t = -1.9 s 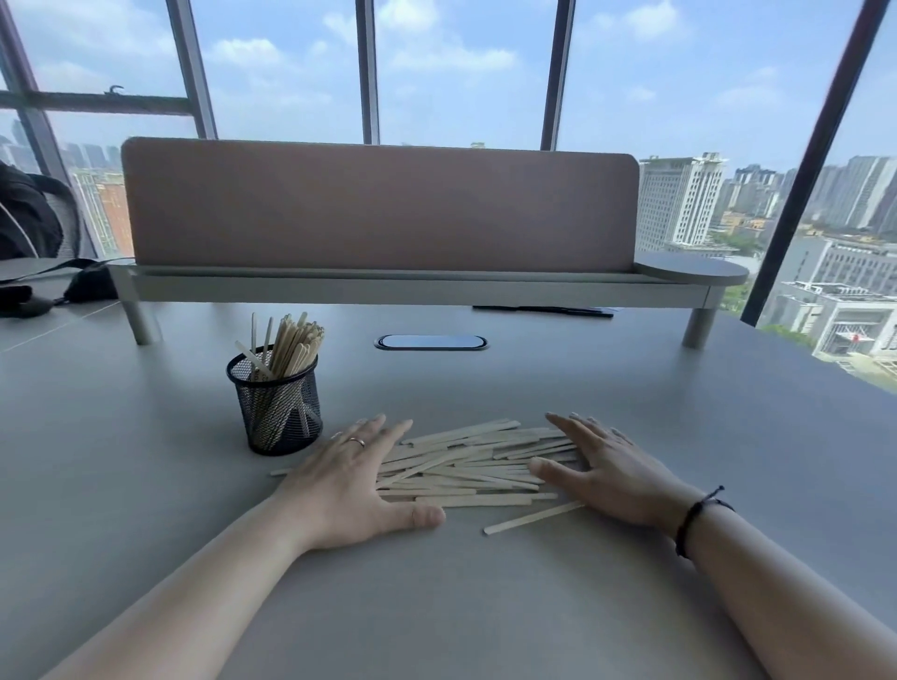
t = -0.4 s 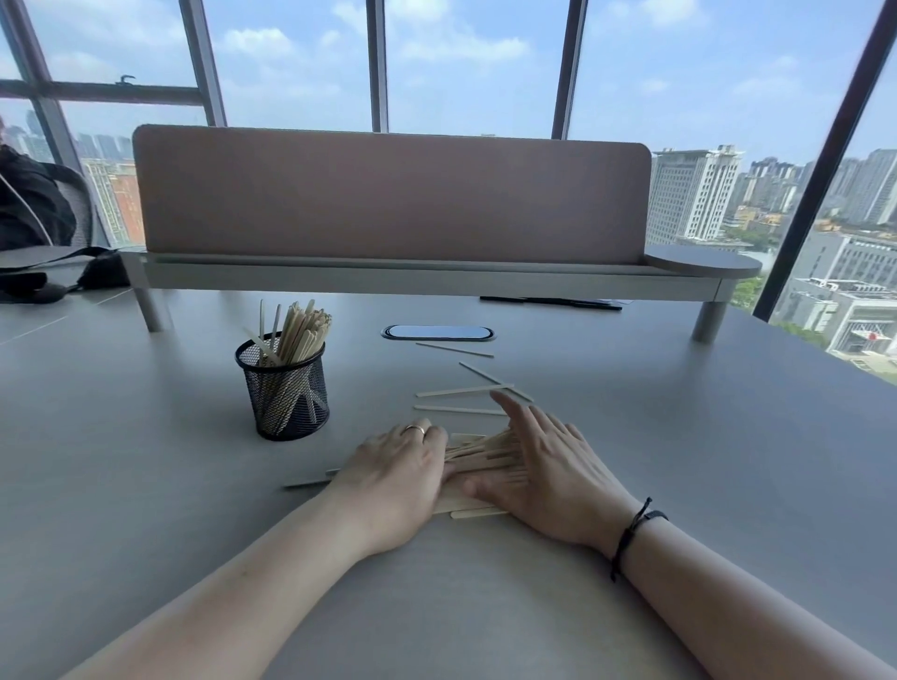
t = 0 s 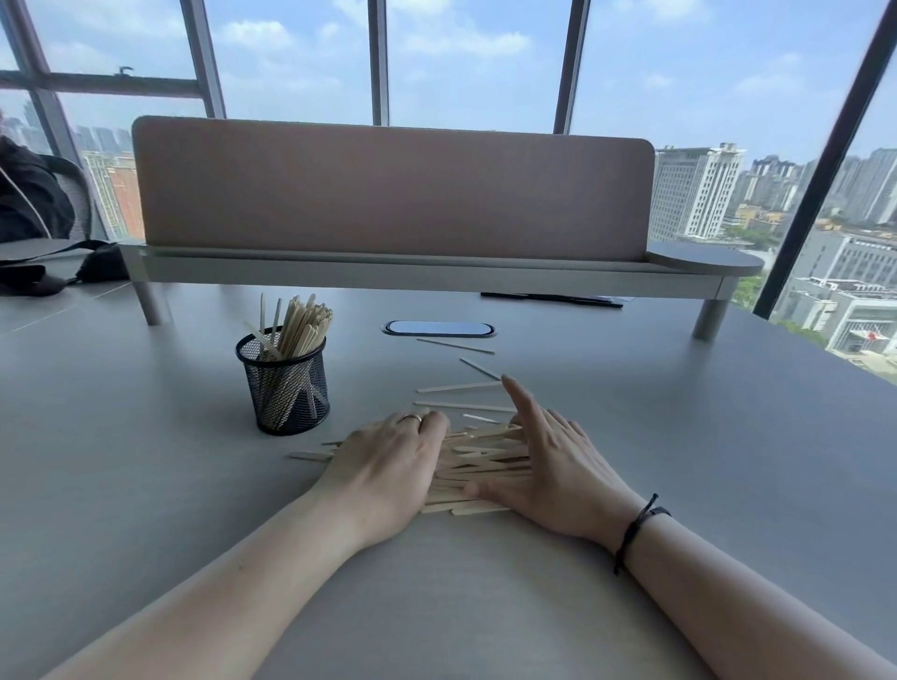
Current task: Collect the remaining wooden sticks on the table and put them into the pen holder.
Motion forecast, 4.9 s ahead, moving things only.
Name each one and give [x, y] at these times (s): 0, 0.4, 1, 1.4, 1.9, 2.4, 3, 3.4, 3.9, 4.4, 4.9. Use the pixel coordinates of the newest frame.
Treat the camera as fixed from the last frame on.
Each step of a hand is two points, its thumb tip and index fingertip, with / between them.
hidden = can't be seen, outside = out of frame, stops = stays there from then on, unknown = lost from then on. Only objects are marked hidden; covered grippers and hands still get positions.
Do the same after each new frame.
thick bundle of wooden sticks: [421, 449] [414, 418] [363, 400] [367, 417] [348, 394] [337, 400] [335, 426] [336, 425] [334, 424] [317, 418] [320, 421]
thick bundle of wooden sticks: [488, 474] [488, 474] [488, 474] [488, 474] [488, 474] [468, 474] [473, 472] [475, 476] [482, 476] [489, 467] [491, 458]
left hand: [428, 444]/[434, 444] [422, 422]/[420, 416] [408, 403]/[354, 417] [403, 411]/[355, 429] [382, 383]/[340, 409] [371, 363]/[357, 420] [363, 367]/[351, 417] [364, 367]/[352, 421] [364, 366]/[346, 419] [345, 353]/[318, 405] [347, 354]/[312, 408]
right hand: [464, 491]/[503, 370] [465, 525]/[510, 362] [442, 511]/[454, 447] [441, 499]/[454, 450] [489, 443]/[495, 454] [414, 519]/[437, 431] [411, 508]/[462, 461] [411, 512]/[466, 463] [412, 500]/[488, 484] [425, 479]/[501, 474] [431, 466]/[496, 457]

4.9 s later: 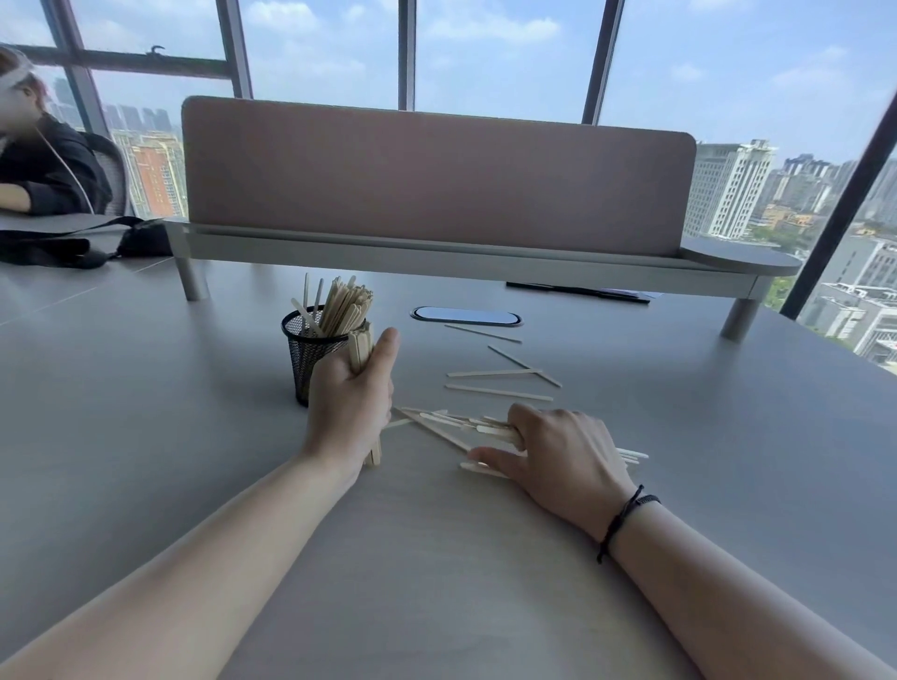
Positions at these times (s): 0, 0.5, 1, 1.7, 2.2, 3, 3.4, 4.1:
thick bundle of wooden sticks: [366, 395] [372, 400] [382, 403] [382, 402] [380, 401] [376, 405] [330, 342] [304, 290]
thick bundle of wooden sticks: [530, 439] [458, 355] [456, 418] [442, 424] [460, 362] [448, 425] [416, 377] [340, 283]
left hand: [393, 333]/[358, 383] [404, 335]/[380, 394] [411, 346]/[396, 402] [415, 354]/[398, 400] [412, 349]/[389, 398] [412, 347]/[397, 395] [354, 263]/[331, 334] [311, 240]/[320, 283]
right hand: [468, 444]/[529, 440] [417, 317]/[447, 385] [414, 356]/[449, 409] [415, 352]/[422, 414] [410, 316]/[460, 379] [409, 360]/[437, 422] [399, 295]/[431, 352] [336, 233]/[355, 267]

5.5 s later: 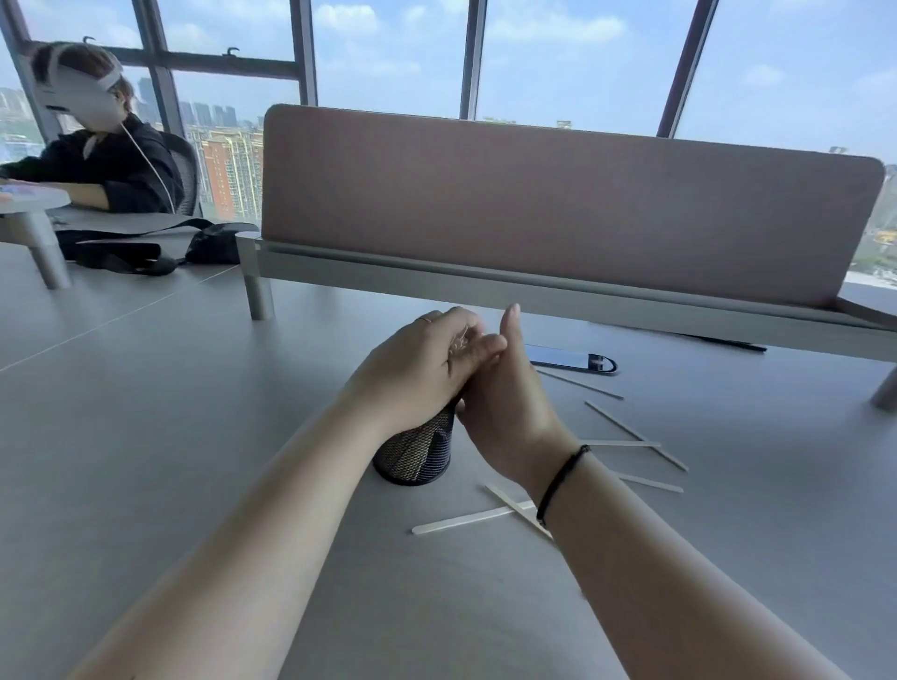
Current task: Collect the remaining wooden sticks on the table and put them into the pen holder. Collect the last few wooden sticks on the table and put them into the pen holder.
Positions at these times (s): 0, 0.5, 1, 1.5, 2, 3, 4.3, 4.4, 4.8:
thin bundle of wooden sticks: hidden hidden hidden [631, 555] [655, 598] [651, 599] [615, 584] [610, 567] [605, 546]
left hand: [502, 332]/[489, 344] [563, 344]/[553, 330] [612, 496]/[581, 447] [710, 615]/[657, 497] outside/[564, 495] outside/[659, 515] [621, 581]/[669, 580] [630, 572]/[664, 564] [628, 545]/[653, 555]
right hand: [500, 306]/[425, 338] [544, 384]/[556, 373] [577, 403]/[584, 393] [641, 489]/[621, 517] outside/[690, 527] [706, 493]/[666, 509] [716, 499]/[657, 507] [724, 495]/[662, 506] [722, 496]/[666, 511]

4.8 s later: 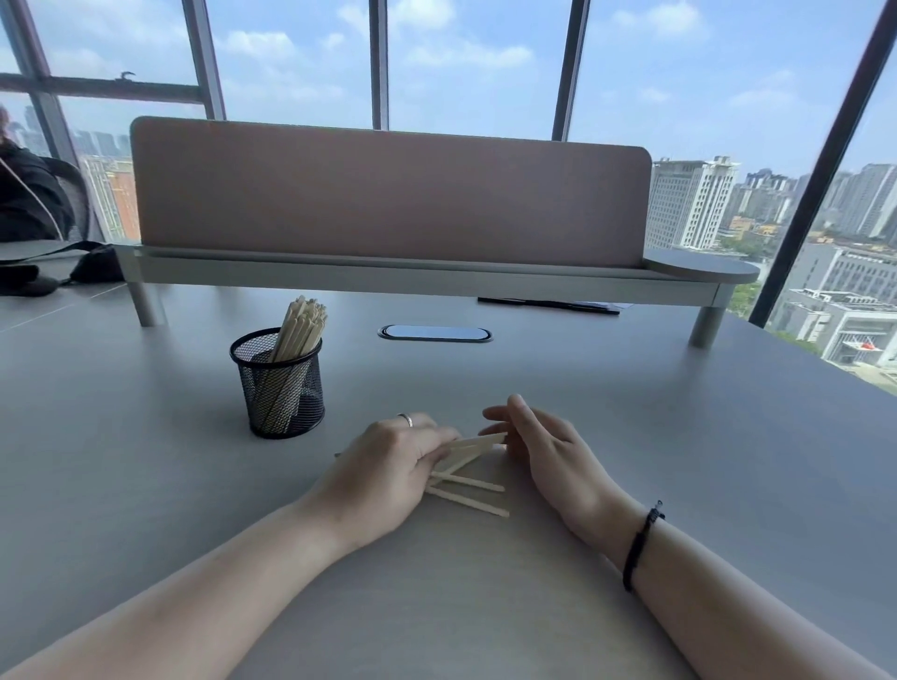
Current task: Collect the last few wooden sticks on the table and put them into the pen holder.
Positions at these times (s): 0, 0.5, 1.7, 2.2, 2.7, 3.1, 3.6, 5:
thin bundle of wooden sticks: [428, 449] [369, 381] [353, 404] [372, 429] [377, 439] [315, 375] [209, 293] hidden
small bunch of a few wooden sticks: [457, 485] [431, 486] [490, 442] [503, 420] [523, 453] [428, 435] [269, 286] hidden
left hand: [444, 444]/[465, 450] [383, 345]/[408, 371] [376, 350]/[383, 387] [414, 366]/[389, 409] [421, 363]/[372, 423] [281, 260]/[293, 359] [190, 208]/[187, 263] [263, 273]/[303, 288]
right hand: [510, 395]/[480, 419] [416, 544]/[427, 454] [474, 446]/[485, 457] [456, 398]/[506, 442] [481, 390]/[540, 436] [449, 320]/[450, 412] [278, 200]/[290, 238] [256, 275]/[287, 266]

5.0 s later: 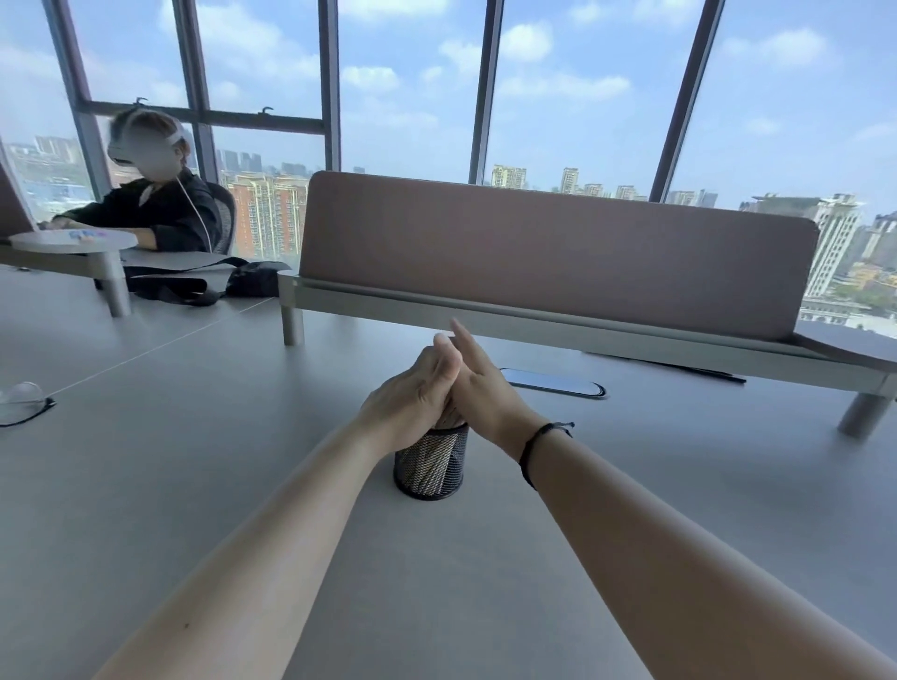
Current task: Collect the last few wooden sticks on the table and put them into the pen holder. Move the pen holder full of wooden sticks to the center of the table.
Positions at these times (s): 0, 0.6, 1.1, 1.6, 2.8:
black mesh pen holder: [430, 453] [461, 455] [520, 458] [529, 459] [491, 360]
left hand: [452, 339]/[458, 341] [477, 499]/[467, 429] [557, 516]/[488, 424] [539, 514]/[513, 447] [509, 391]/[474, 371]
right hand: [434, 334]/[446, 320] [478, 449]/[469, 443] [514, 469]/[542, 453] [501, 490]/[542, 442] [498, 380]/[495, 375]

